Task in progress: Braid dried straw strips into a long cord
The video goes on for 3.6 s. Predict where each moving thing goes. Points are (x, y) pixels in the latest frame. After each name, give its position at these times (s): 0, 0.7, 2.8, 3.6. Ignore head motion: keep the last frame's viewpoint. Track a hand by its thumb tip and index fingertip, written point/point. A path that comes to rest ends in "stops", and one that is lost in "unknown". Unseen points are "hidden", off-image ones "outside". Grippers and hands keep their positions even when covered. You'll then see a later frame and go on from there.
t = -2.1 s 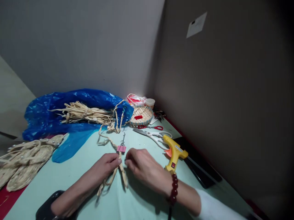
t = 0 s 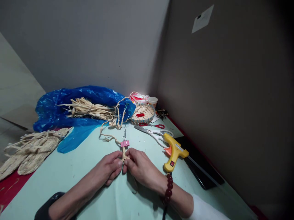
left hand: (128, 158)/(127, 160) (125, 159)/(120, 166) unknown
right hand: (126, 159)/(123, 162) (134, 170)/(128, 170) (125, 165)/(121, 171) (129, 163)/(128, 172)

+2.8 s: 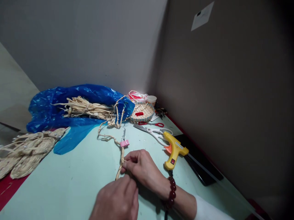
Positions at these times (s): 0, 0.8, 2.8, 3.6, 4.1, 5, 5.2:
braided straw cord: (122, 158) (124, 155) hidden (119, 155) (119, 156) (117, 154) (116, 154)
white-handled scissors: (154, 133) (154, 133) (150, 130) (155, 106) (166, 94) (145, 170) (146, 171)
right hand: (125, 165)/(121, 171) (129, 163)/(128, 173) (153, 134)/(155, 130) (157, 115)/(161, 109) (158, 106)/(164, 96) (163, 180)/(149, 162) (166, 179)/(149, 162)

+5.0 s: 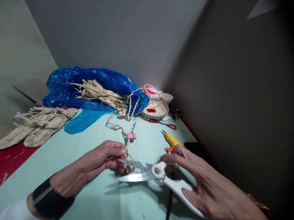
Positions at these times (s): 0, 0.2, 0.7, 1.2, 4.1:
white-handled scissors: (157, 172) (158, 174) (163, 174) (153, 177) (150, 171)
right hand: (176, 189)/(163, 165) (179, 189)/(162, 164) (186, 193)/(168, 165) (180, 192)/(160, 167) (167, 168)/(159, 162)

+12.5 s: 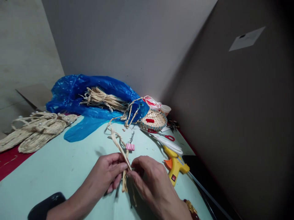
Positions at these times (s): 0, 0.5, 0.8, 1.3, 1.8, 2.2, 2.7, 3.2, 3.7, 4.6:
braided straw cord: (126, 158) (126, 164) (126, 170) (127, 171) (124, 175) (122, 177) (123, 178) (122, 177) (123, 178) (121, 180)
wide dried straw strip: (127, 161) (129, 163) (130, 163) (131, 162) (130, 163) (129, 163) (128, 162) (128, 162) (131, 162) (133, 169)
left hand: (131, 162)/(129, 167) (132, 162)/(129, 171) (133, 164)/(131, 172) (133, 163)/(130, 172) (135, 168)/(133, 170) (132, 165)/(132, 169) (132, 166)/(132, 171) (131, 166)/(128, 173) stops
right hand: (132, 171)/(133, 173) (133, 164)/(135, 171) (134, 165)/(135, 173) (135, 162)/(135, 173) (135, 163)/(135, 174) (135, 161)/(136, 172) (133, 168)/(132, 170) (136, 169)/(132, 173) (138, 169)/(132, 173) (136, 170)/(137, 175)

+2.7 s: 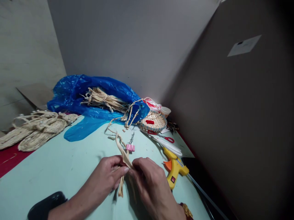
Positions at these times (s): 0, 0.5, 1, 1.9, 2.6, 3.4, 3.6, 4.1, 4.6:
braided straw cord: (122, 178) (122, 178) (122, 178) (120, 180) (129, 156) (122, 178) (124, 181) (123, 181) (123, 183)
wide dried straw strip: (128, 162) (128, 163) (131, 162) (132, 170) (130, 169) (131, 169) (131, 171) (133, 174) (134, 177)
left hand: (132, 167)/(132, 171) (130, 166)/(127, 173) (130, 166)/(129, 174) (131, 168)/(128, 175) (135, 165)/(130, 175) (132, 163)/(125, 176) (136, 169)/(127, 177) stops
right hand: (133, 169)/(131, 171) (136, 169)/(131, 173) (138, 170)/(132, 174) (135, 170)/(137, 176) (134, 176)/(134, 174) (139, 167)/(138, 171) (133, 165)/(134, 165) (134, 166)/(135, 173) (134, 168)/(135, 175)

